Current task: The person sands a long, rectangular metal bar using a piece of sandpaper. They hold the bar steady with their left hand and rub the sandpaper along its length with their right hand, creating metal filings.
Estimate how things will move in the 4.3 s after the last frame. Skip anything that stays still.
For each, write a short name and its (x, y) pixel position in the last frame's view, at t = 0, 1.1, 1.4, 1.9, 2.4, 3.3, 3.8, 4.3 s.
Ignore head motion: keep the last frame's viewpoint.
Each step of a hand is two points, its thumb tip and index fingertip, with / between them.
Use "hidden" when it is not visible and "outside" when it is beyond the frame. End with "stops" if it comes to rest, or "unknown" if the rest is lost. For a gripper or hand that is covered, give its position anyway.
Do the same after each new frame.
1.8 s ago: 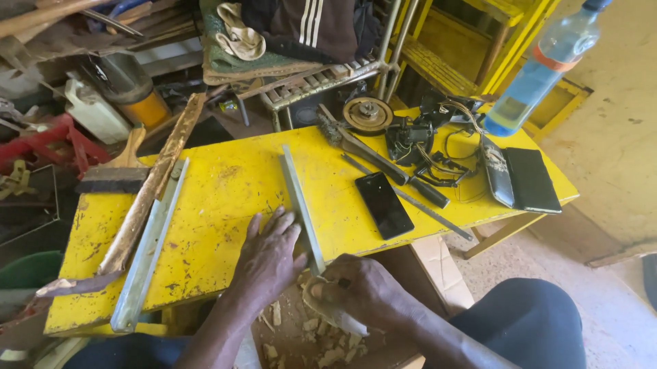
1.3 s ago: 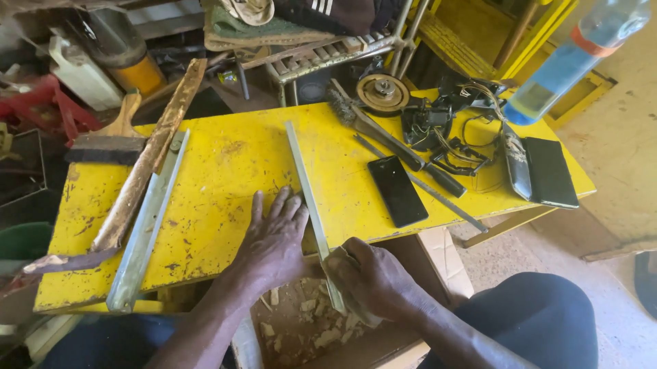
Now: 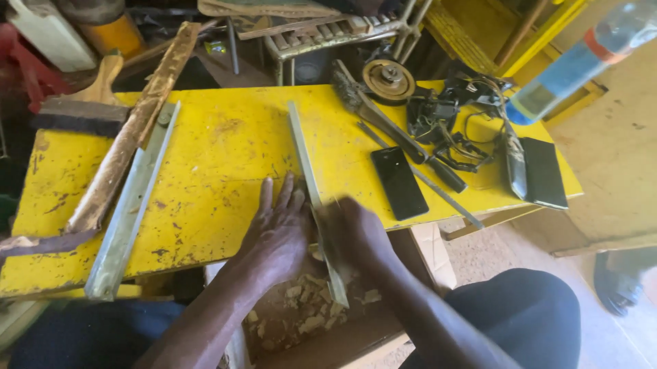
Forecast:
piece of sandpaper: (331, 244) (304, 156) (351, 310) (337, 264) (334, 263) stops
left hand: (286, 241)/(304, 214) (317, 260)/(312, 194) (284, 234)/(309, 203) (285, 242)/(307, 210) (276, 234)/(304, 210) (282, 243)/(308, 200) stops
right hand: (334, 209)/(334, 217) (288, 137)/(304, 143) (340, 265)/(352, 287) (338, 238)/(339, 234) (339, 239)/(338, 235) (330, 232)/(350, 248) stops

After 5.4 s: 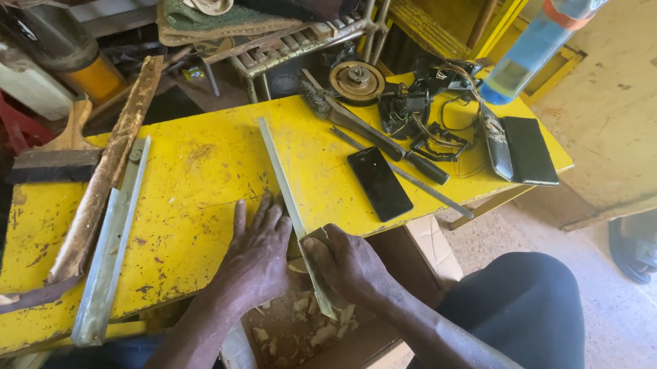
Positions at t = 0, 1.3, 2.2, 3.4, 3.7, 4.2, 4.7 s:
piece of sandpaper: (316, 268) (316, 268) (317, 278) (321, 266) (324, 288) (327, 292) (322, 294)
left hand: (269, 254)/(288, 213) (265, 257)/(290, 213) (265, 256)/(287, 214) (287, 269)/(288, 216) (317, 280)/(288, 219) (262, 244)/(287, 222) (253, 243)/(286, 215)
right hand: (309, 242)/(330, 255) (310, 243)/(331, 255) (310, 247)/(333, 261) (318, 247)/(321, 217) (316, 252)/(315, 223) (313, 263)/(317, 231) (309, 264)/(310, 258)

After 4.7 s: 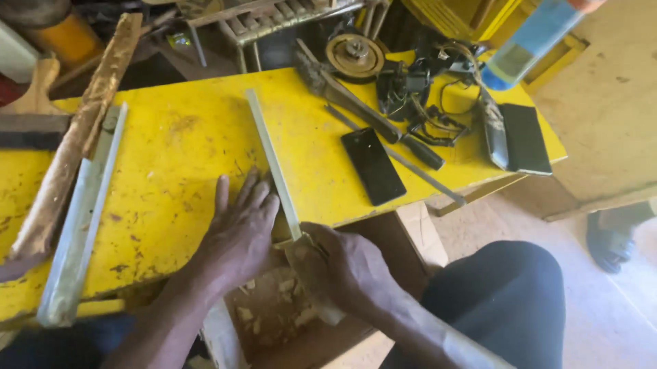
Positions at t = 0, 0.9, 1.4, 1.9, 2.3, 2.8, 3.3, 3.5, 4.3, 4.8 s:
left hand: (241, 224)/(277, 196) (246, 226)/(275, 197) (252, 233)/(275, 196) stops

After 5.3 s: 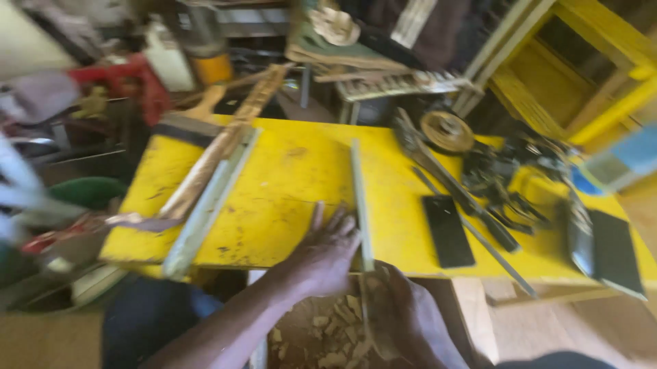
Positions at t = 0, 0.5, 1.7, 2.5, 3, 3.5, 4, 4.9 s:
piece of sandpaper: (378, 316) (374, 309) (372, 309) (367, 305) stops
left hand: (337, 254)/(365, 230) (334, 248)/(363, 225) (331, 256)/(363, 227) (321, 248)/(356, 231) (314, 246)/(352, 229) (316, 247)/(354, 228) (321, 249)/(354, 229) (321, 246)/(356, 228)
right hand: (371, 276)/(367, 280) (376, 275)/(372, 285) (370, 271)/(361, 283) (369, 271)/(373, 256) stops

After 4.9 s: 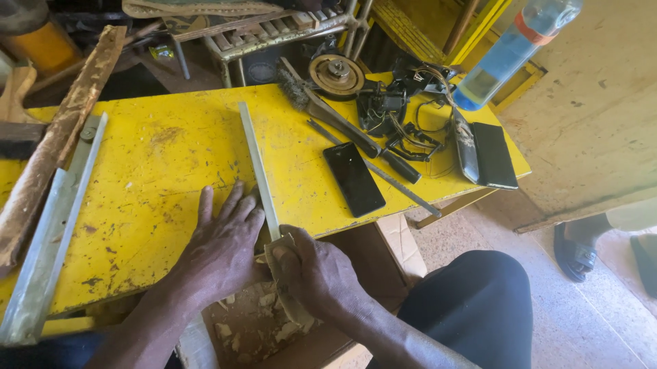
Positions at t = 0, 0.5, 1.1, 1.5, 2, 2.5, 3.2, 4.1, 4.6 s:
long narrow metal angle bar: (267, 201) (269, 206) (272, 217) (269, 204) (273, 207) (276, 212) (274, 204) (283, 209) (289, 199)
piece of sandpaper: (285, 284) (282, 262) (277, 196) (277, 221) (277, 219) (252, 126) (326, 301) (315, 304) (319, 315)
left hand: (226, 237)/(263, 206) (243, 245)/(263, 212) (245, 243)/(261, 219) (251, 248)/(272, 200) (256, 243)/(272, 197) (271, 270)/(270, 205) (230, 241)/(265, 205) (278, 225)/(269, 214) (295, 234)/(278, 242)
right hand: (281, 248)/(282, 229) (276, 231)/(278, 242) (265, 183)/(274, 179) (262, 192)/(272, 208) (262, 191)/(272, 210) (248, 116)/(256, 124) (307, 260)/(307, 289) (295, 271)/(305, 277) (296, 286)/(303, 291)

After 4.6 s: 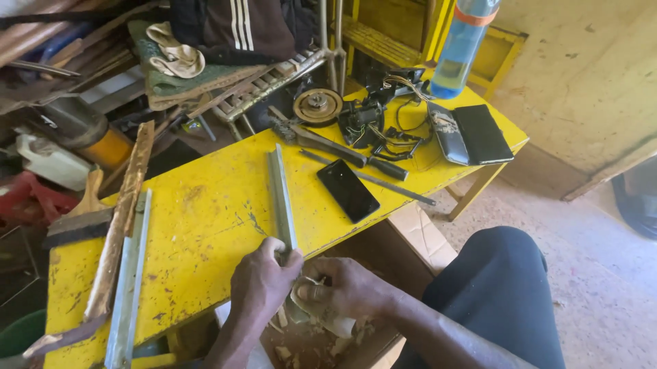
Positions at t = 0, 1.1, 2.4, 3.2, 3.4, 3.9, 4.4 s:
long narrow metal angle bar: (286, 221) (273, 247) (264, 240) stops
piece of sandpaper: (324, 313) (334, 309) (322, 326) stops
left hand: (296, 249)/(286, 259) (290, 278)/(302, 278) (292, 276)/(294, 293) (287, 272)/(302, 286) (290, 274)/(300, 286) (288, 273)/(300, 283) (286, 271)/(301, 280)
right hand: (299, 291)/(308, 294) (307, 282)/(324, 292) (301, 305)/(307, 314) (302, 304)/(316, 307) stops

